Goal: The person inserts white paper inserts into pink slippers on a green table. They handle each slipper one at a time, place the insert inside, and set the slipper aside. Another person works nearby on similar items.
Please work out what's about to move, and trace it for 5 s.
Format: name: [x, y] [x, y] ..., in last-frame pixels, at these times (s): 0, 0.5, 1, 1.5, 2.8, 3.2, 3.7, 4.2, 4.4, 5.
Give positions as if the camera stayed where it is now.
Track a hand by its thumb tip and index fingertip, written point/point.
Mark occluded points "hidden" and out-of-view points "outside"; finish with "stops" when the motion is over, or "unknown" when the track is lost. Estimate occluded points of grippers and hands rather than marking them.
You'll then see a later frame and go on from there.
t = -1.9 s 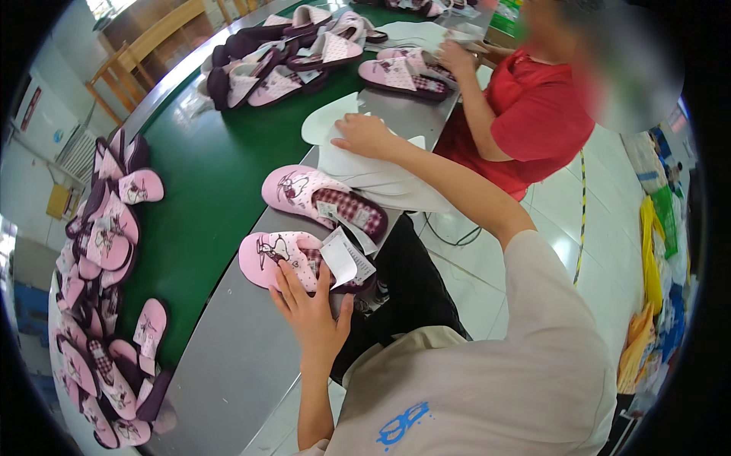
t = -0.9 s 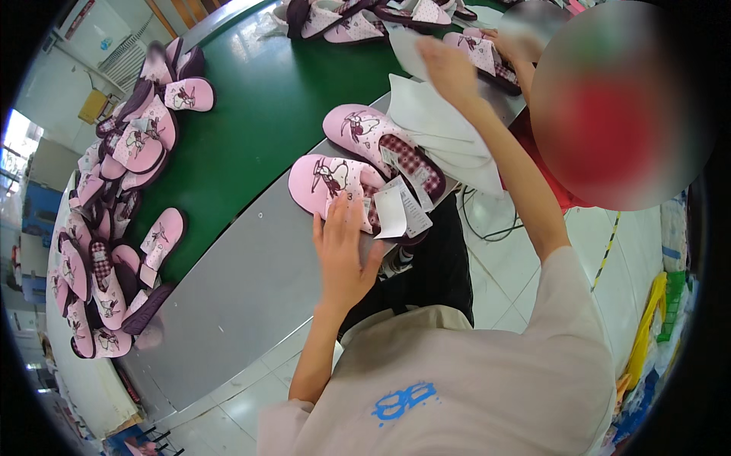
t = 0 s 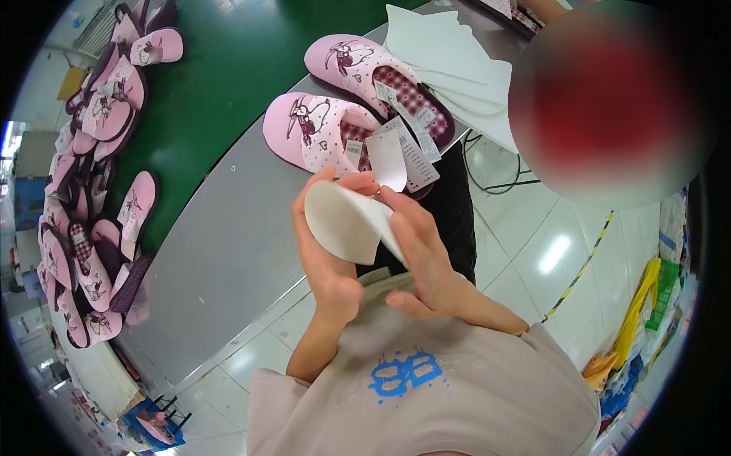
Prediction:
pink slipper with pink hang tag: [337, 140] [337, 140] [337, 140] [348, 146] [338, 181] [336, 179] [319, 165] [333, 161] [342, 155] [367, 209]
white paper insert: [352, 223] [372, 265] [320, 255] [442, 173] [367, 179] [355, 168] [334, 151] [331, 162] [346, 162] hidden
left hand: [351, 227]/[323, 169] [347, 271]/[323, 200] [250, 235]/[255, 180] [342, 134]/[348, 102] [331, 215]/[327, 139] [336, 215]/[326, 131] [321, 187]/[307, 117] [282, 117]/[291, 104] [264, 110]/[274, 107] [319, 220]/[344, 176]
right hand: [388, 298]/[380, 218] [430, 231]/[420, 249] [419, 272]/[411, 246] [457, 199]/[461, 173] [362, 202]/[364, 172] [348, 185]/[357, 162] [335, 168]/[335, 151] [330, 198]/[329, 173] [360, 194]/[350, 179] [338, 267]/[320, 229]

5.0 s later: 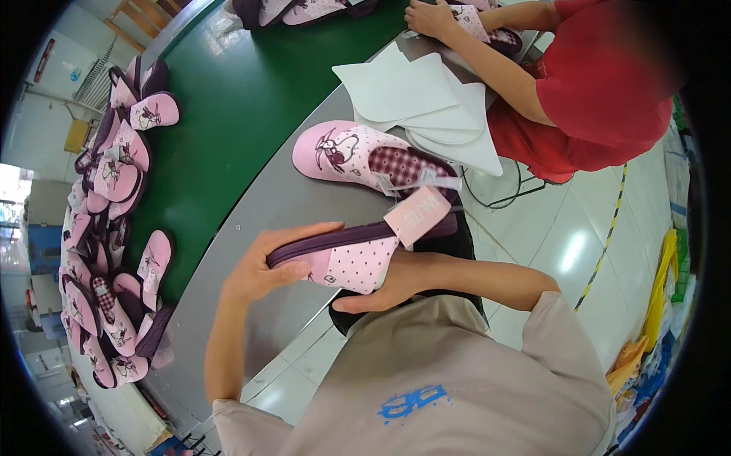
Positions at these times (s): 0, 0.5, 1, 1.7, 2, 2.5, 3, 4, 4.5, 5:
pink slipper with pink hang tag: [360, 254] [355, 238] [354, 231] [364, 247] [385, 260] [397, 251] [394, 259] [376, 243] [363, 254] [342, 262]
white paper insert: hidden hidden hidden [402, 240] [431, 256] [442, 250] hidden hidden hidden hidden
left hand: [314, 271]/[335, 228] [293, 252]/[303, 218] [301, 246]/[313, 212] [301, 249]/[319, 219] [323, 261]/[345, 226] [340, 253]/[365, 224] [328, 265]/[368, 230] [300, 237]/[319, 212] [285, 240]/[284, 210] [337, 268]/[310, 230]
right hand: [340, 308]/[321, 276] [349, 277]/[346, 266] [369, 256]/[364, 258] [368, 260]/[347, 248] [392, 271]/[380, 265] [404, 267]/[392, 239] [387, 281]/[364, 271] [391, 298]/[372, 272] [352, 285]/[352, 260] [396, 123]/[393, 101]

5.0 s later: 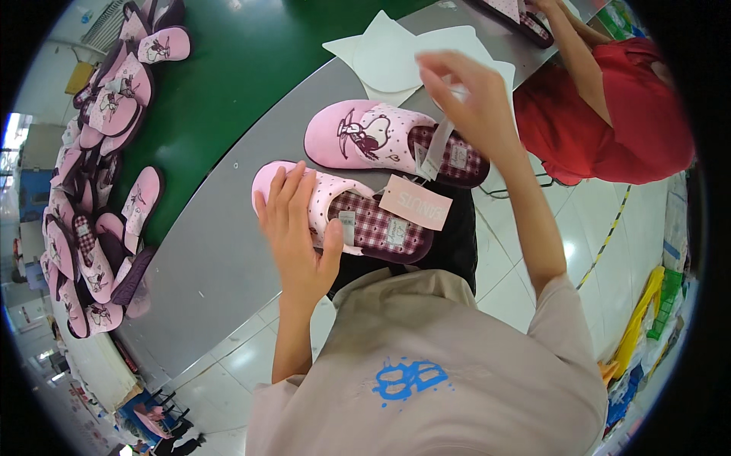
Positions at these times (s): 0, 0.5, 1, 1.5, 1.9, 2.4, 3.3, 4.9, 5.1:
pink slipper with pink hang tag: [343, 214] [335, 212] [319, 211] [321, 207] [332, 205] [330, 193] [318, 191] [314, 195] [314, 195]
white paper insert: [405, 55] [405, 55] [381, 44] [466, 34] [485, 199] [436, 211] [445, 269] [465, 186] [468, 187]
left hand: [336, 221]/[313, 176] [326, 229]/[316, 176] [305, 209]/[293, 176] [332, 200]/[296, 169] [345, 208]/[327, 162] [326, 189]/[318, 148] [332, 191]/[299, 151] unknown
right hand: [422, 78]/[420, 59] [378, 50]/[392, 15] [369, 42]/[378, 9] [514, 22]/[509, 14] [522, 190]/[513, 168] [468, 183]/[460, 159] [459, 269]/[448, 247] [504, 207]/[498, 177] [507, 207]/[501, 178]

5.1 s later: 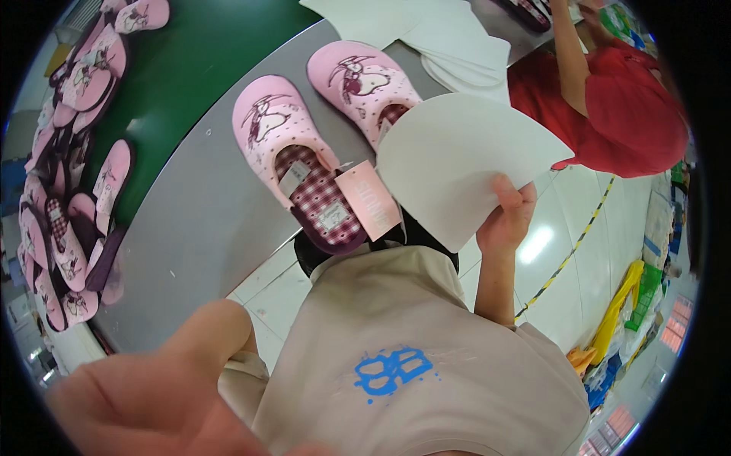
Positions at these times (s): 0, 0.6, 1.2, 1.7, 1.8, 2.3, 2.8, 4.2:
white paper insert: [463, 160] [463, 159] [468, 159] [465, 165] [475, 166] [424, 230] [389, 212] [458, 127]
right hand: [501, 184]/[494, 154] [501, 178]/[495, 150] [505, 180]/[500, 152] [497, 185]/[493, 156] [507, 186]/[504, 156] [427, 238]/[443, 216] [472, 225]/[464, 199] [476, 144]/[479, 123]

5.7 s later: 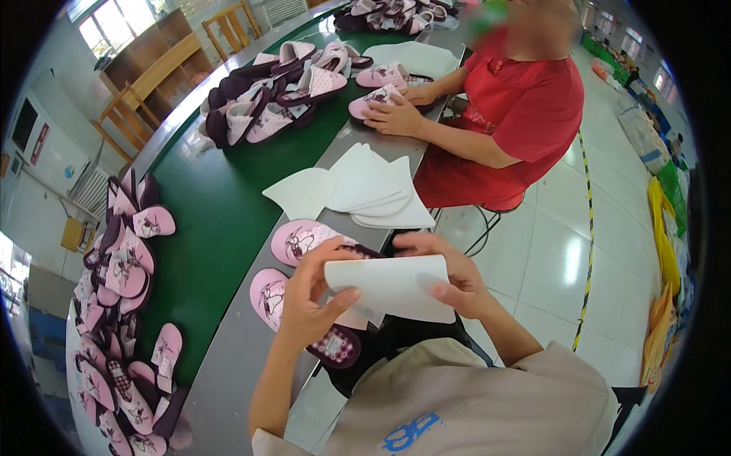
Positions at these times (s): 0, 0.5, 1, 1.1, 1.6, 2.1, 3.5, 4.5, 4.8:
pink slipper with white label: [320, 243] [332, 249] [322, 249] [322, 250] [318, 249] [328, 249] [320, 254] [316, 265] [320, 264]
white paper insert: [391, 285] [371, 262] [334, 239] [330, 237] hidden hidden hidden hidden hidden
left hand: [358, 293]/[338, 240] [317, 229]/[318, 216] [308, 219]/[309, 216] [312, 220]/[309, 217] [303, 223]/[300, 221] [296, 226]/[293, 222] [269, 219]/[271, 235] [302, 317]/[286, 293] [307, 321]/[289, 292]
right hand: [430, 292]/[407, 277] [387, 281]/[399, 266] [335, 253]/[342, 241] [333, 250]/[336, 241] [329, 256]/[323, 249] [320, 274]/[324, 260] [310, 287]/[306, 271] [333, 287]/[326, 275] [327, 283]/[333, 277]

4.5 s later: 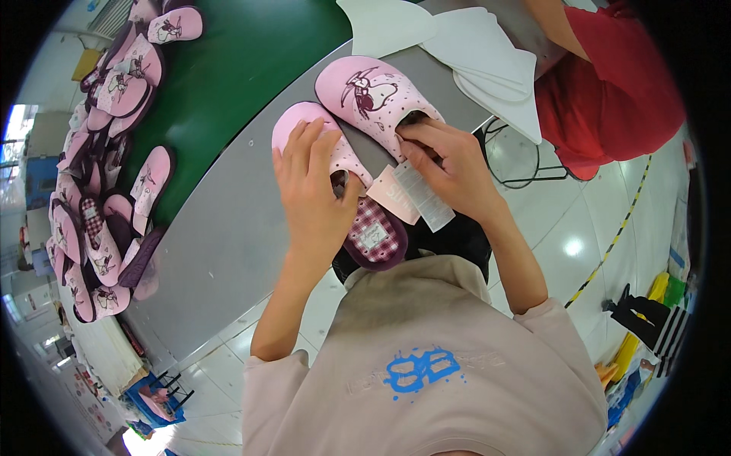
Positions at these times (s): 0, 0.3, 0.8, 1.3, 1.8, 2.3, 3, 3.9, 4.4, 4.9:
pink slipper with pink hang tag: [340, 182] [342, 180] [338, 184] [345, 182] [344, 181] [352, 177] [359, 141] outside stops
pink slipper with white label: [394, 112] [394, 113] [388, 119] [396, 112] [397, 112] [396, 112] [372, 64] outside stops
pink slipper with cartoon dog: [150, 186] [150, 186] [150, 186] [150, 186] [150, 186] [150, 186] [150, 186] [181, 184] [193, 211] [191, 208]
pink slipper with dark purple sole: [140, 258] [140, 258] [140, 258] [140, 258] [140, 258] [140, 258] [140, 258] [99, 229] [109, 217] [134, 187]
left hand: [340, 172]/[336, 133] [346, 179]/[340, 132] [339, 183]/[330, 134] [347, 174]/[339, 144] [347, 167]/[341, 143] [350, 159]/[341, 134] [227, 210]/[206, 187] [134, 146]/[141, 127] [193, 193]/[181, 177] [167, 172]/[142, 196]
right hand: [404, 150]/[399, 131] [392, 140]/[402, 137] [392, 152]/[393, 143] [406, 144]/[404, 133] [404, 137]/[404, 130] [388, 178]/[405, 142] [383, 104]/[407, 104] outside [336, 116]/[314, 96] [368, 152]/[350, 139]

